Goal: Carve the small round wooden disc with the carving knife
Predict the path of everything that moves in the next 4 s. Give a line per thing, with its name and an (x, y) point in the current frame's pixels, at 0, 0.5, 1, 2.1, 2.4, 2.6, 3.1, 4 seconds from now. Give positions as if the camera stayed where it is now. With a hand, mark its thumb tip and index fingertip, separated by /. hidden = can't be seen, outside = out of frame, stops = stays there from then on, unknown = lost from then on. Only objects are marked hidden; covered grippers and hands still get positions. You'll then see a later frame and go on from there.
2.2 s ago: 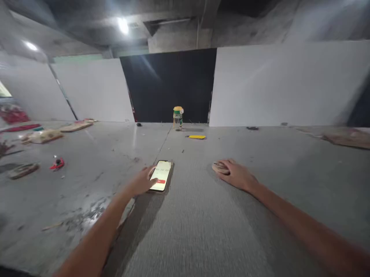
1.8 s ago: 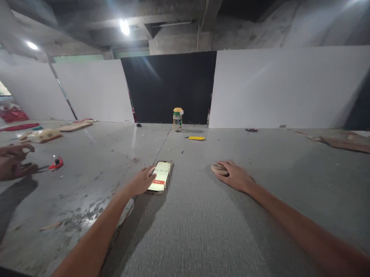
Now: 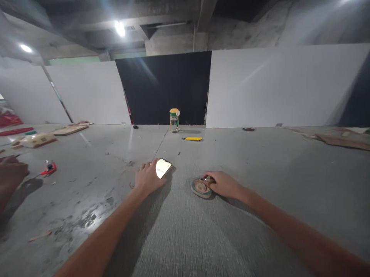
smartphone: (161, 168) (166, 163) (148, 169) (141, 178) (155, 183) (147, 180) (136, 171) (154, 185)
wooden-handled carving knife: (208, 180) (207, 180) (207, 181) (206, 182) (203, 182) (207, 187) (217, 179) (221, 179)
left hand: (164, 176)/(160, 159) (166, 172)/(164, 149) (147, 161)/(151, 156) (142, 164)/(159, 165) (154, 170)/(165, 172) (144, 165)/(158, 168) (137, 168)/(142, 160) (153, 191)/(167, 176)
right hand: (209, 184)/(204, 183) (209, 185)/(203, 183) (208, 185)/(203, 183) (204, 186)/(203, 182) (198, 193)/(198, 178) (203, 204)/(205, 187) (215, 183)/(211, 177) (211, 180)/(216, 190)

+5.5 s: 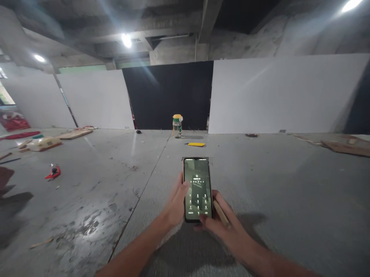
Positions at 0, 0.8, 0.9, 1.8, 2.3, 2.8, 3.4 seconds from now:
smartphone: (198, 190) (200, 194) (201, 194) (200, 194) (197, 195) (198, 196) (196, 199)
wooden-handled carving knife: (220, 213) (220, 217) (220, 217) (220, 216) (219, 215) (222, 214) (216, 220)
left hand: (191, 181)/(196, 176) (194, 205)/(201, 178) (195, 205)/(201, 177) (201, 209)/(200, 175) (192, 198)/(197, 177) (194, 194)/(201, 177) (193, 191)/(197, 175)

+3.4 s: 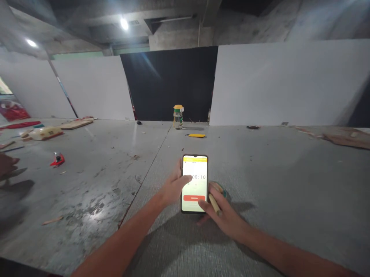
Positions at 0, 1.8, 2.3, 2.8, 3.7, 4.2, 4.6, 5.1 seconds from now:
smartphone: (195, 184) (175, 174) (177, 178) (163, 179) (162, 181) (164, 184) stops
wooden-handled carving knife: (213, 202) hidden hidden (253, 183) (235, 198) (233, 197) (232, 203) (232, 203)
left hand: (193, 176)/(196, 162) (169, 159)/(180, 157) (174, 162)/(184, 161) (159, 162)/(171, 165) (158, 162)/(174, 165) (157, 159)/(175, 164) (160, 165)/(175, 166) (162, 169)/(176, 170)

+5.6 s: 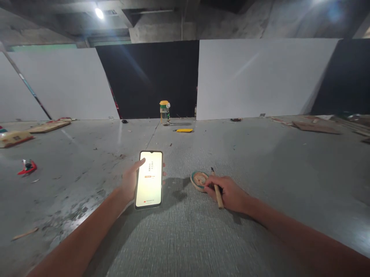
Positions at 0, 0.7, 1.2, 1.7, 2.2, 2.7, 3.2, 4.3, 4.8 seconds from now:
smartphone: (149, 179) (149, 180) (149, 180) (148, 184) (182, 176) (184, 183) (185, 186) stops
wooden-handled carving knife: (217, 191) (217, 193) (217, 194) (218, 194) (210, 198) (210, 207) (207, 208) stops
left hand: (147, 160)/(162, 164) (149, 159)/(160, 161) (147, 159)/(161, 165) (145, 159)/(159, 163) (173, 147)/(190, 152) (173, 151)/(193, 160) (171, 156)/(175, 150) (175, 161)/(177, 155) (176, 160)/(178, 155)
right hand: (206, 190)/(208, 194) (207, 193)/(207, 195) (207, 192)/(208, 196) (207, 192)/(209, 196) (193, 205)/(186, 181) (190, 216)/(187, 186) (188, 217)/(187, 188) stops

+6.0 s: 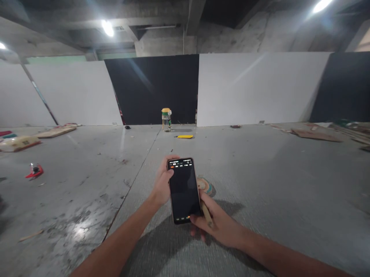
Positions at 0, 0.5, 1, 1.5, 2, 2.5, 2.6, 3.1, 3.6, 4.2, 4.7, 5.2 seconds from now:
right hand: (186, 217)/(186, 200) (186, 216)/(185, 199) (186, 217)/(186, 199) (185, 223)/(186, 195) (186, 224)/(186, 194) (186, 224)/(185, 199) (186, 224)/(185, 199) (185, 222)/(186, 196) (187, 225)/(184, 195) stops

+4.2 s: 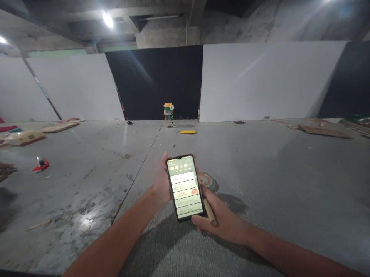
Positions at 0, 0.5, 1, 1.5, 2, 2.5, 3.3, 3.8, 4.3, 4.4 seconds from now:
smartphone: (185, 188) (185, 188) (185, 188) (186, 189) (186, 188) (187, 189) (188, 187) (189, 187) (175, 175) (166, 168)
wooden-handled carving knife: (209, 209) (209, 210) (210, 210) (211, 207) (210, 210) (210, 210) (212, 205) (213, 204) (210, 200) (209, 200)
left hand: (169, 151)/(194, 159) (170, 151)/(193, 160) (170, 151)/(194, 160) (171, 153)/(193, 161) (171, 153)/(196, 162) (169, 152)/(200, 167) (169, 153)/(202, 166) (169, 154)/(202, 165) (162, 148)/(184, 153) (156, 149)/(174, 149)
right hand: (191, 220)/(187, 190) (192, 220)/(188, 187) (191, 218)/(187, 190) (191, 215)/(189, 194) (193, 222)/(187, 188) (193, 221)/(189, 188) (192, 204)/(189, 193) (192, 203)/(189, 191) (192, 201)/(191, 197) (192, 200)/(192, 198)

